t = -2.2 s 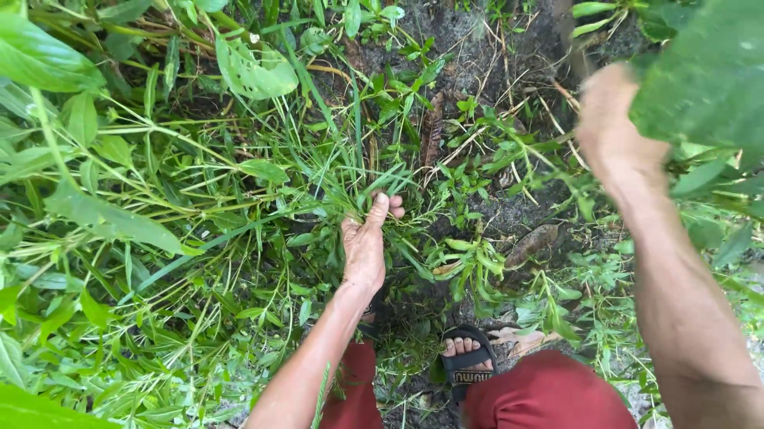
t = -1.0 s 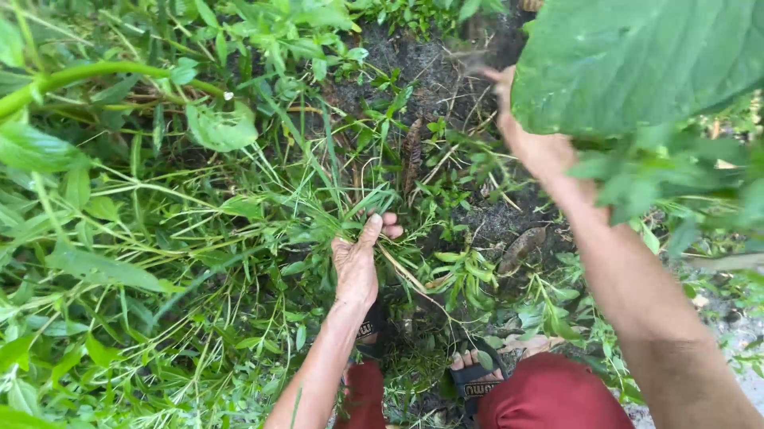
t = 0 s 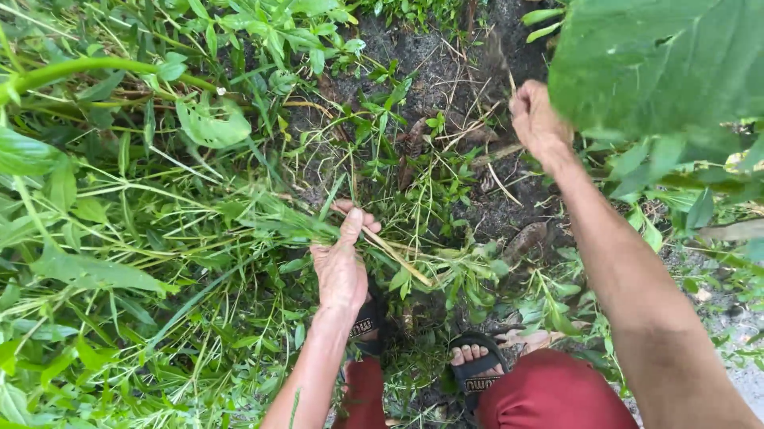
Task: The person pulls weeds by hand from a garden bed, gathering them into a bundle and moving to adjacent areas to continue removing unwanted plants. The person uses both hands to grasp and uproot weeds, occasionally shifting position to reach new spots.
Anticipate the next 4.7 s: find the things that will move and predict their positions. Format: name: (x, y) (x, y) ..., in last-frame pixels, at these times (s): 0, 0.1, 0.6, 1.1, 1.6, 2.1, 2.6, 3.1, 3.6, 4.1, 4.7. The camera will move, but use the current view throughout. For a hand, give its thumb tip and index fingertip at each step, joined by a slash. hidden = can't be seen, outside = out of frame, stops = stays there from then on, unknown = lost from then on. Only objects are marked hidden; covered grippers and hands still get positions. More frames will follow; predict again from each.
bundle of long grassy weeds: (325, 229) (325, 229) (322, 229) (324, 227) (328, 232) (330, 234) (399, 232) (437, 236) (349, 250) (276, 250) (285, 254)
left hand: (354, 212)/(350, 205) (358, 213)/(351, 205) (351, 212)/(353, 212) (356, 218)/(342, 225) (357, 224)/(344, 230) (358, 224)/(356, 222) (422, 255)/(417, 232) (453, 257)/(460, 241) (405, 252)/(372, 205) (318, 250)/(309, 252) (324, 273)/(306, 268)
right hand: (517, 105)/(509, 110) (490, 99)/(489, 106) (440, 198)/(440, 189) (531, 100)/(516, 104) (564, 62)/(596, 47) (556, 148)/(572, 165) (453, 251)/(444, 242) (504, 244)/(502, 228) (596, 231)/(598, 210) (527, 184)/(515, 171) (530, 259)/(527, 259)

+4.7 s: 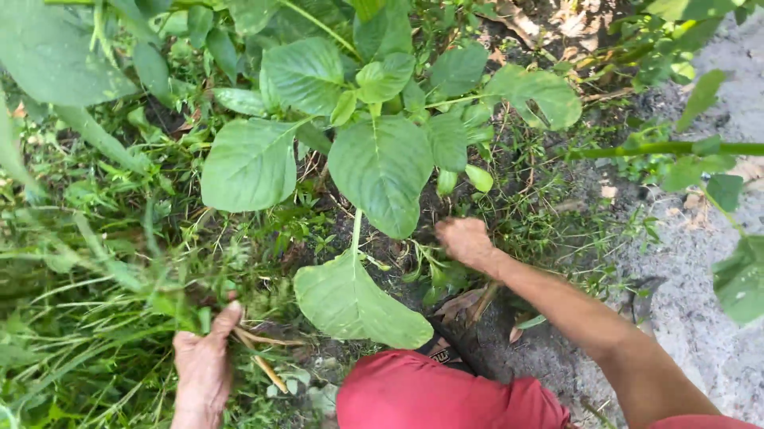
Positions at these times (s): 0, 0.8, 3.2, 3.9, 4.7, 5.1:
bundle of long grassy weeds: (191, 310) (161, 285) hidden hidden hidden hidden
left hand: (232, 313)/(217, 315) (208, 286)/(190, 270) (285, 294)/(273, 281) (363, 328)/(365, 300) (323, 289)/(323, 265) (322, 284)/(320, 262)
right hand: (447, 234)/(445, 235) (298, 253)/(293, 252) (309, 241)/(291, 242) (498, 248)/(489, 235) (544, 359)/(543, 355) (539, 305)/(536, 300)

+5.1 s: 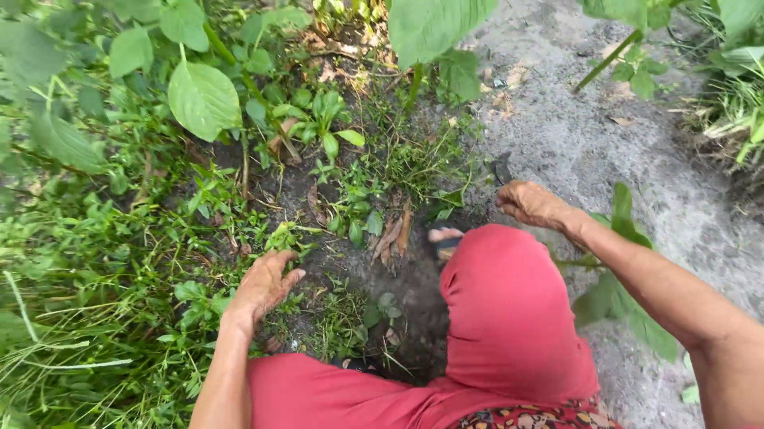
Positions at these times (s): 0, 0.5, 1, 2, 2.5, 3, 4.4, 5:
thick green stalk with spotted leaves: (227, 57) (227, 57) (227, 57) (168, 147) (161, 191) (185, 189) (192, 173) (192, 173)
thick green stalk with broad plain leaves: (417, 77) (417, 77) (419, 61) (424, 35) (452, 40) (406, 41) (419, 74) (419, 74)
left hand: (301, 271)/(296, 258) (274, 239)/(268, 228) (306, 226)/(300, 214) (232, 167)/(233, 159) (221, 189)/(211, 186) (234, 171)/(227, 172) (374, 203)/(364, 166) (399, 269)/(401, 256)
right hand: (503, 211)/(501, 209) (503, 186)/(502, 183) (541, 168)/(538, 168) (435, 97)/(410, 88) (490, 36)/(494, 11) (431, 71)/(428, 37) (392, 184)/(391, 187) (392, 189)/(373, 189)

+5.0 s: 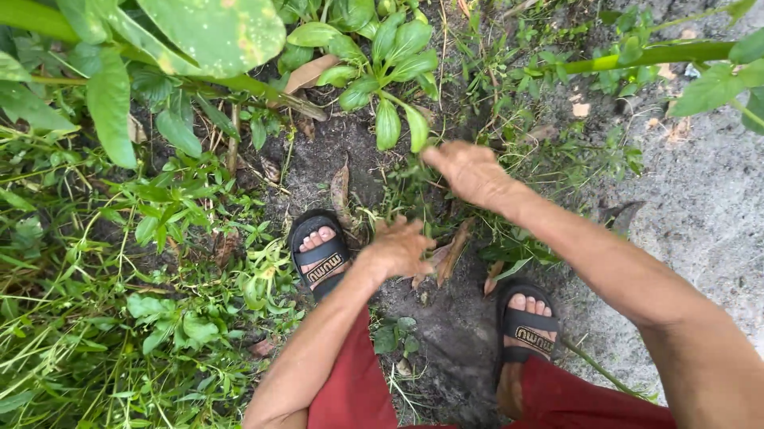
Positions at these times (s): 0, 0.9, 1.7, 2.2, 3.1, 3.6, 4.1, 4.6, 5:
bunch of leafy weeds with a tan root: (406, 209) (426, 240) (417, 245) (394, 245) (375, 256) (380, 253) (400, 248) (403, 245) (395, 239)
left hand: (427, 267)/(428, 246) (431, 210)/(434, 205) (418, 236)/(415, 234) (405, 210)/(403, 207) (401, 232)/(401, 235) (397, 219)/(398, 223) (408, 219)/(405, 217) (407, 217)/(404, 215) (400, 215)/(397, 217)
right hand: (453, 163)/(430, 153) (431, 172)/(423, 165) (425, 189)/(435, 190) (472, 161)/(469, 166) (480, 166)/(478, 172) (439, 181)/(433, 176) (434, 173)/(430, 168) (419, 182)/(413, 175) (430, 236)/(429, 239)

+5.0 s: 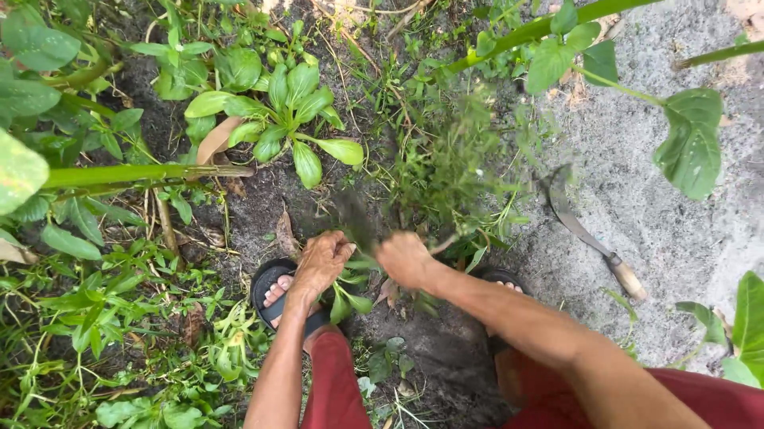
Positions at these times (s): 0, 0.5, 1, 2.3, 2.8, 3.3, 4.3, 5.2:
bunch of leafy weeds with a tan root: (344, 276) (364, 255) (370, 255) (310, 249) (326, 229) (297, 232) (302, 226) (308, 235)
left hand: (349, 247)/(349, 248) (368, 211)/(379, 208) (357, 207)/(377, 200) (290, 200)/(304, 199) (308, 191)/(322, 194) (252, 182)/(244, 190) (282, 199)/(276, 190) (285, 211)/(281, 203)
right hand: (391, 253)/(391, 256) (382, 245)/(382, 242) (381, 244)/(378, 240) (410, 230)/(396, 229) (335, 241)/(313, 193) (374, 213)/(364, 185) (367, 143)/(373, 138) (367, 192)/(373, 188)

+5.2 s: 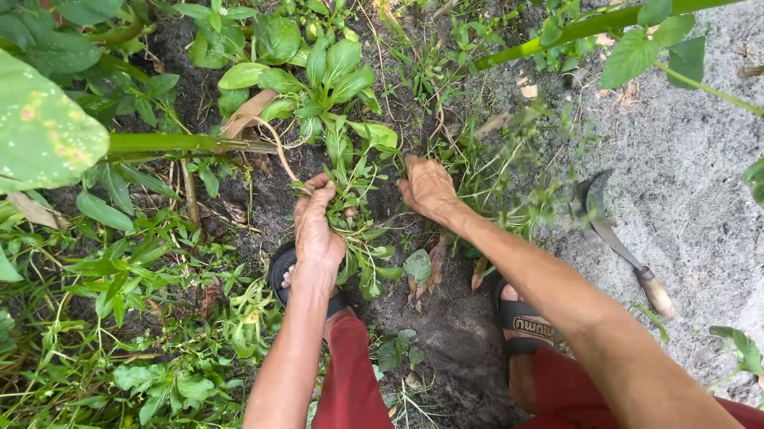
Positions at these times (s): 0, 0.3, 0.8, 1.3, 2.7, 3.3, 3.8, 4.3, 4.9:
bunch of leafy weeds with a tan root: (349, 212) (348, 214) (345, 222) (328, 243) (346, 167) (328, 165) (334, 190) (342, 212) (332, 210)
left hand: (330, 186)/(326, 179) (334, 191)/(331, 183) (332, 213)/(328, 202) (317, 240)/(314, 228) (333, 162)/(329, 152) (350, 167)/(341, 165) (337, 185)/(335, 180) (340, 208)/(324, 186) (335, 189)/(333, 193)
right hand: (404, 180)/(409, 176) (418, 113)/(405, 97) (374, 84)/(373, 66) (317, 22)/(316, 31) (415, 126)/(403, 143) (337, 128)/(340, 137) (415, 29)/(443, 21) (397, 103)/(410, 115) (363, 239)/(350, 229)

